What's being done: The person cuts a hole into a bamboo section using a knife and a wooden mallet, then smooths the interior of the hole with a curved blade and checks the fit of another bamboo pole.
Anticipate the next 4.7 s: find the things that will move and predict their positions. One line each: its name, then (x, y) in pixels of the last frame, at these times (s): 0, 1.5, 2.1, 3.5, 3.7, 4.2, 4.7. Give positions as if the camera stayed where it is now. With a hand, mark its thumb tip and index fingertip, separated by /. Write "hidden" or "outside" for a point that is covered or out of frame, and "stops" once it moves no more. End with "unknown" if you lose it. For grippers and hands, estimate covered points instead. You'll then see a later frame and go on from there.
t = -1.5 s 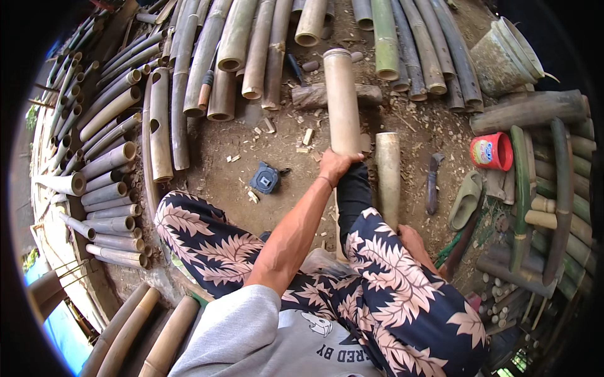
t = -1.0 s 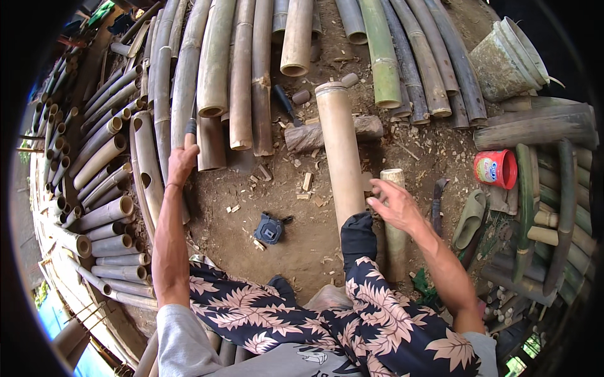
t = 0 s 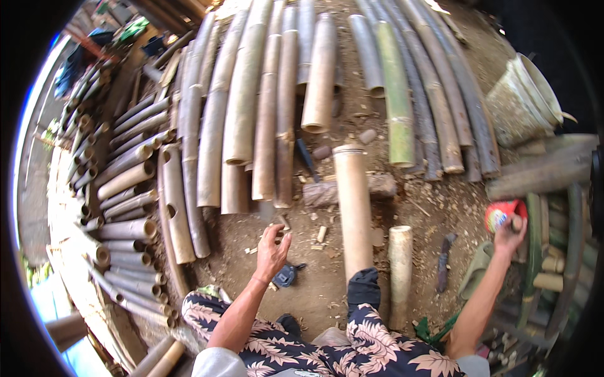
machete with wooden handle: (515, 223) (381, 199) (381, 199) (432, 229) (431, 240) (450, 226) (450, 233)
long brown bamboo pole: (267, 118) (320, 186) (270, 118) (285, 265) (283, 266) (248, 255) (175, 169)
left hand: (291, 234)/(285, 226) (343, 304)/(331, 266) (306, 190)/(280, 162) (292, 312)/(232, 239) (288, 305)/(228, 239) (253, 262)/(220, 207) (186, 193)/(165, 190)
right hand: (524, 220)/(519, 221) (340, 246)/(332, 226) (387, 235)/(404, 211) (447, 240)/(445, 230) (448, 251)/(445, 239) (457, 232)/(460, 224) (461, 259)/(470, 226)

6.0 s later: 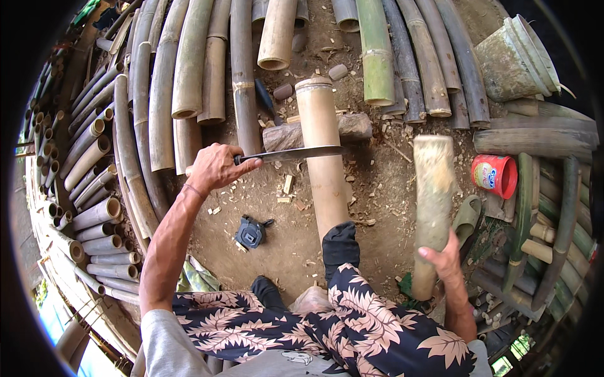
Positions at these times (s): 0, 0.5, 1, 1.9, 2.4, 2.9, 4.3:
machete with wooden handle: (269, 156) (268, 158) (274, 158) (273, 160) (275, 161) (277, 130) (276, 204)
wooden club mallet: (432, 212) (412, 129) (423, 94) (484, 82) (463, 92) (456, 168) (418, 170)
left hand: (262, 165)/(237, 163) (263, 167)/(236, 169) (265, 168)/(243, 165) (268, 170)/(246, 167) (269, 171)/(246, 167) (272, 136)/(246, 127) (250, 215)/(245, 210)
right hand: (422, 249)/(430, 220) (405, 198)/(431, 130) (385, 155)/(407, 95) (450, 83)/(481, 50) (403, 139)/(435, 88) (445, 214)/(461, 166) (421, 244)/(433, 169)

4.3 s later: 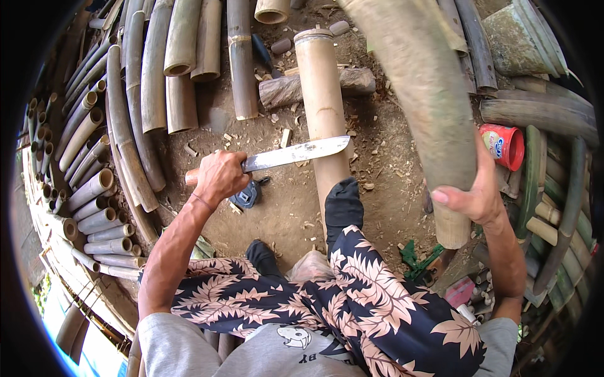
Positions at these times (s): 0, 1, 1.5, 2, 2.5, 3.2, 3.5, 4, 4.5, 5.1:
machete with wooden handle: (272, 159) (273, 151) (273, 149) (276, 144) (277, 143) (278, 137) (258, 73) (271, 103) (270, 105) (269, 110)
wooden club mallet: (429, 108) (357, 229) (367, 167) (314, 279) (357, 189) (336, 248) (385, 189) (462, 108) (435, 102) (449, 43)
left hand: (244, 172)/(239, 167) (242, 161)/(241, 157) (243, 162)/(240, 157) (243, 155)/(241, 152) (246, 154)/(242, 149) (265, 149)/(245, 133) (245, 99)/(234, 116) (254, 112)/(230, 110) (253, 114)/(231, 111) (253, 117)/(230, 117)
right hand: (435, 195)/(445, 114) (383, 201)/(360, 184) (396, 199)/(371, 157) (367, 242)/(347, 220) (381, 199)/(363, 178) (385, 251)/(376, 208) (412, 252)/(416, 196) (459, 186)/(455, 133) (433, 162)/(436, 109) (416, 47)/(455, 2)

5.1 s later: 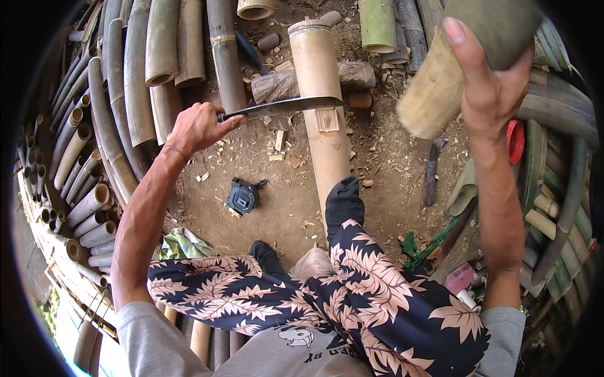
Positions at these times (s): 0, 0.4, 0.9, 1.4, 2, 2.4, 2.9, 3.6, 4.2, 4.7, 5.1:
machete with wooden handle: (264, 109) (266, 108) (267, 111) (271, 177) (266, 139) (268, 134) (122, 119) (142, 106) stops
wooden club mallet: (467, 52) (474, 48) (482, 36) (475, 79) (355, 179) (371, 139) (398, 189) (373, 214) stops
curved carving knife with dark handle: (431, 172) (431, 172) (431, 172) (431, 172) (431, 172) (431, 172) (431, 172) (431, 172) (431, 172) (431, 172) (569, 199)
left hand: (247, 119)/(222, 118) (246, 119)/(217, 122) (255, 121)/(225, 125) (242, 177)/(242, 156) (238, 153)/(232, 143) (246, 145)/(235, 138) (140, 126)/(132, 134) (249, 170)/(232, 160) (243, 155)/(231, 144) (214, 114)/(211, 101) (209, 149)/(206, 137)
right hand: (431, 55)/(476, 4) (457, 15)/outside (460, 25)/outside (451, 99)/(476, 55) (388, 161)/(362, 137) (400, 157)/(376, 128) (394, 227)/(415, 203) (367, 152)/(373, 137) (561, 80)/(550, 70) (420, 172)/(433, 168) (523, 172)/(512, 172)

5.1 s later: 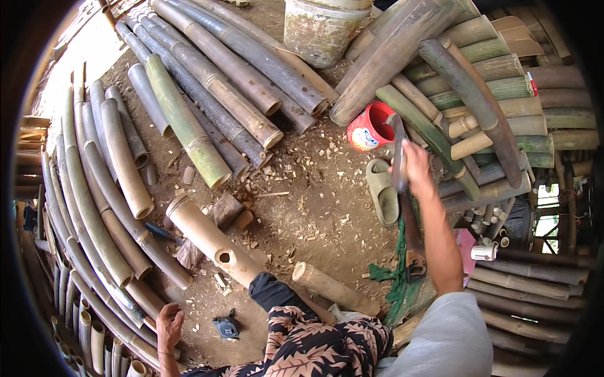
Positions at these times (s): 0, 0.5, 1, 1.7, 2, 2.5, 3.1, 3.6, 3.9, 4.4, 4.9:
curved carving knife with dark handle: (399, 153) (400, 122) (253, 256) (251, 281) (247, 258) (236, 253) (236, 231) (248, 294) (216, 282) (219, 283) (231, 296)
left hand: (183, 312)/(177, 305) (226, 296)/(220, 289) (253, 263)/(282, 243) (250, 275)/(259, 291) (249, 255)/(263, 260) (236, 250)/(246, 246) (222, 261)/(245, 249) (262, 314)/(254, 311) (208, 297)/(203, 293) (207, 302)/(202, 297) (210, 317)/(207, 307)
right hand: (401, 140)/(394, 149) (397, 120)/(398, 123) (282, 252)/(261, 242) (262, 297)/(256, 283) (265, 265)/(253, 253) (248, 256)/(244, 251) (240, 255)/(241, 250) (235, 288)/(246, 302) (216, 264)/(213, 273) (216, 264)/(212, 279) (234, 281)/(228, 289)

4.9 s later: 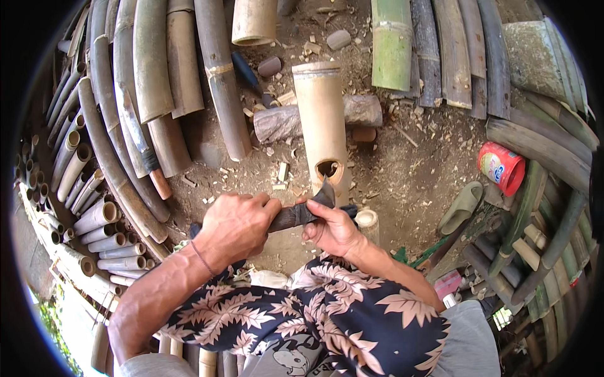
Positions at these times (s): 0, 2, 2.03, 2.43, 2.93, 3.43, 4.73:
curved carving knife with dark handle: (297, 214) (297, 213) (298, 213) (349, 212) (327, 219) (295, 202) (305, 195)
left hand: (260, 229)/(264, 216) (261, 225)/(269, 212) (260, 227)/(269, 214) (344, 247)/(333, 215) (308, 249)/(306, 230) (290, 220)/(279, 213) (287, 220)/(270, 215)
right hand: (314, 201)/(300, 205) (307, 202)/(292, 206) (307, 202)/(293, 206) (339, 199)/(334, 205) (322, 203)/(317, 208) (293, 192)/(292, 199) (306, 204)/(294, 191)

